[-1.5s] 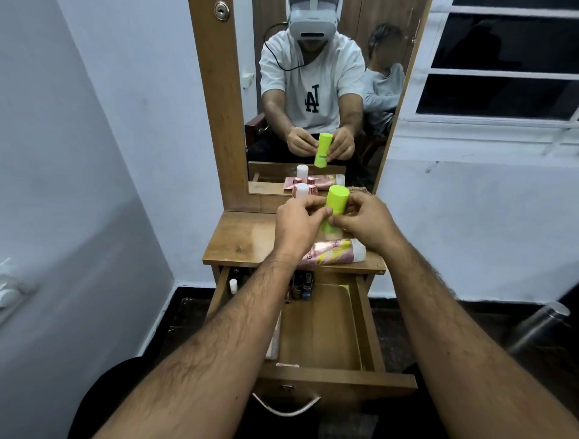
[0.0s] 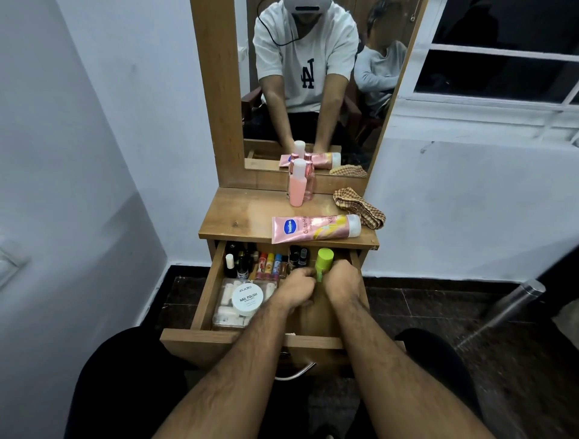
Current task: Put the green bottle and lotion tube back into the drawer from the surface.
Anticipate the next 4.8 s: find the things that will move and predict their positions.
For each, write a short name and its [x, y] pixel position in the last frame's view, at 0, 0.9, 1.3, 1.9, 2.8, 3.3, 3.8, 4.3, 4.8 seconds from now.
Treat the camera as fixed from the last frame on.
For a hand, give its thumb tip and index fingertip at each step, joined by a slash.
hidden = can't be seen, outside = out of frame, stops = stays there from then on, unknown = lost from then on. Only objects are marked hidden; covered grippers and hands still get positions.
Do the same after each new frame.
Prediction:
pink bottle with white cap: [297, 184] [297, 184] [297, 184] [297, 184] [296, 173] [277, 161] [274, 203] [287, 278] [292, 298]
pink glass perfume bottle: [309, 183] [309, 183] [309, 183] [309, 183] [309, 172] [308, 180] [310, 185] [319, 280] [309, 298]
left hand: [311, 281]/[325, 273] [302, 286]/[310, 272] [302, 277]/[309, 268] [278, 192]/[275, 180] [306, 178]/[292, 176] [288, 165]/[274, 158] [284, 201]/[266, 191] [299, 270]/[284, 267] [295, 284]/[284, 281]
right hand: [331, 271]/[330, 274] [322, 263]/[322, 269] [321, 268]/[322, 270] [318, 188]/[319, 182] [307, 184]/[311, 173] [307, 179]/[315, 174] [311, 182]/[318, 173] [317, 273]/[321, 269] [309, 292]/[313, 290]

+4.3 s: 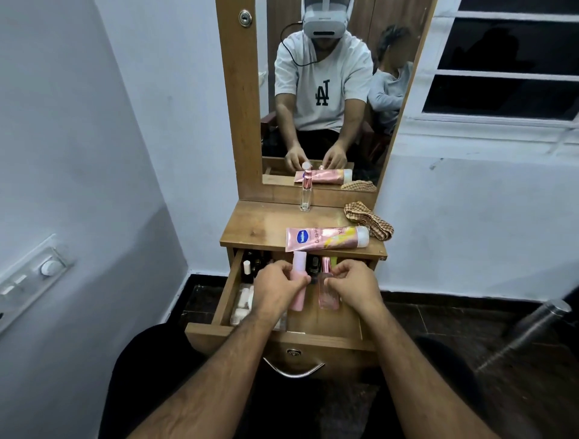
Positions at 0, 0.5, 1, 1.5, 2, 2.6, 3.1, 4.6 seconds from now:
pink bottle with white cap: [299, 281] [301, 305] [304, 307] [301, 310] [302, 308] [301, 309] [302, 309] [303, 314]
pink glass perfume bottle: [328, 287] [320, 305] stops
left hand: [310, 276]/[296, 273] [307, 291]/[296, 288] [304, 292]/[297, 291] [302, 295]/[295, 294] [298, 294]/[293, 292] [302, 293]/[293, 292] [303, 293]/[295, 294] [306, 190]/[305, 187]
right hand: [327, 280]/[331, 276] [320, 299]/[324, 297] [321, 300]/[322, 298] [322, 301]/[324, 298] [322, 299]/[323, 296] [325, 300]/[327, 296] [324, 304]/[324, 301] [304, 194]/[312, 193]

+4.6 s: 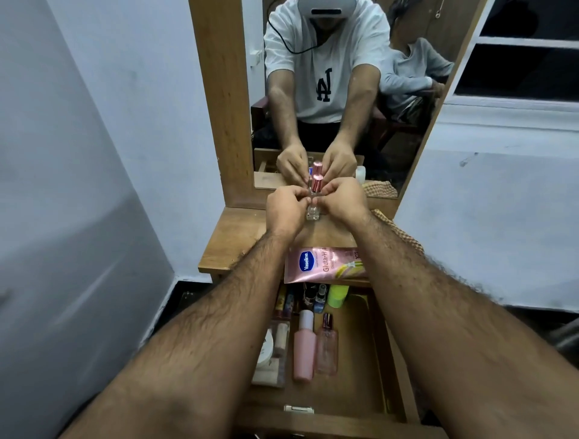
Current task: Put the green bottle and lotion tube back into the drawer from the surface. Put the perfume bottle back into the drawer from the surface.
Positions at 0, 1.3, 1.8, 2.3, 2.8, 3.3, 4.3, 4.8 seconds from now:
slim clear perfume bottle: [315, 198] [347, 342] [342, 351] [343, 352] [346, 357] [346, 357] [350, 361] [350, 361]
left hand: [310, 197]/[309, 192] [311, 326]/[316, 322] [306, 341]/[310, 339] [305, 349]/[312, 343] [312, 342]/[314, 340] [306, 343]/[313, 342] [298, 261]/[284, 259] [285, 250]/[278, 248]
right hand: [307, 202]/[318, 200] [345, 329]/[354, 335] [350, 332]/[349, 339] [345, 339]/[347, 342] [349, 339]/[350, 342] [348, 340]/[348, 342] [371, 245]/[388, 251] [375, 252]/[398, 256]

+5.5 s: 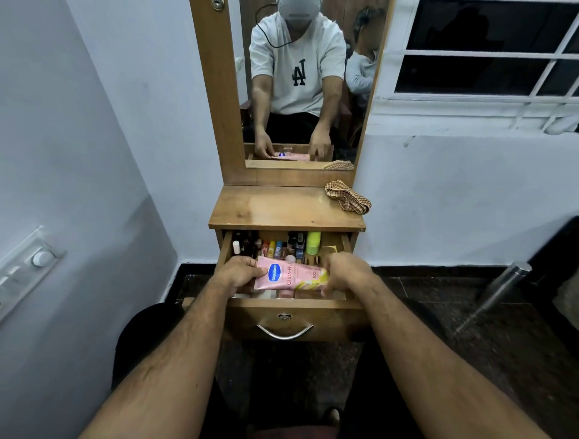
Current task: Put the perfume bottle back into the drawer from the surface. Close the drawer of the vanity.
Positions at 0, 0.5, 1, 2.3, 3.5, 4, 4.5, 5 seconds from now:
pink Vaseline lotion tube: [295, 276] [304, 290] [302, 290] [299, 294] [299, 294] hidden hidden hidden
wooden drawer with metal handle: [284, 318] [284, 318] [284, 318] [284, 318] [287, 276] [287, 247] [287, 239] [286, 238]
left hand: [266, 271]/[264, 273] [277, 285]/[263, 284] [272, 297]/[265, 290] [257, 265]/[262, 269] [199, 263]/[234, 273] [211, 231]/[237, 243] [222, 219]/[238, 232] [264, 237]/[257, 230]
right hand: [322, 295]/[325, 273] [332, 286]/[331, 280] [328, 292]/[323, 288] [308, 274]/[309, 277] [338, 267]/[333, 275] [336, 237]/[330, 245] [332, 229]/[327, 234] [304, 236]/[314, 226]

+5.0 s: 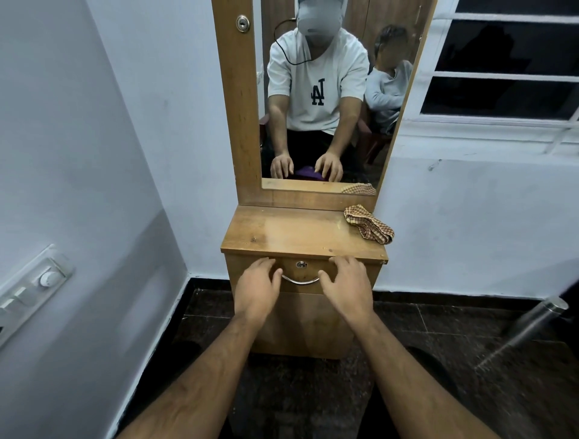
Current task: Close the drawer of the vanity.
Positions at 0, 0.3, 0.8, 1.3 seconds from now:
left hand: [279, 266]/[271, 257] [288, 266]/[274, 240] [286, 246]/[269, 215] [286, 222]/[276, 198]
right hand: [322, 268]/[332, 256] [306, 266]/[325, 240] [313, 244]/[332, 220] [299, 219]/[322, 200]

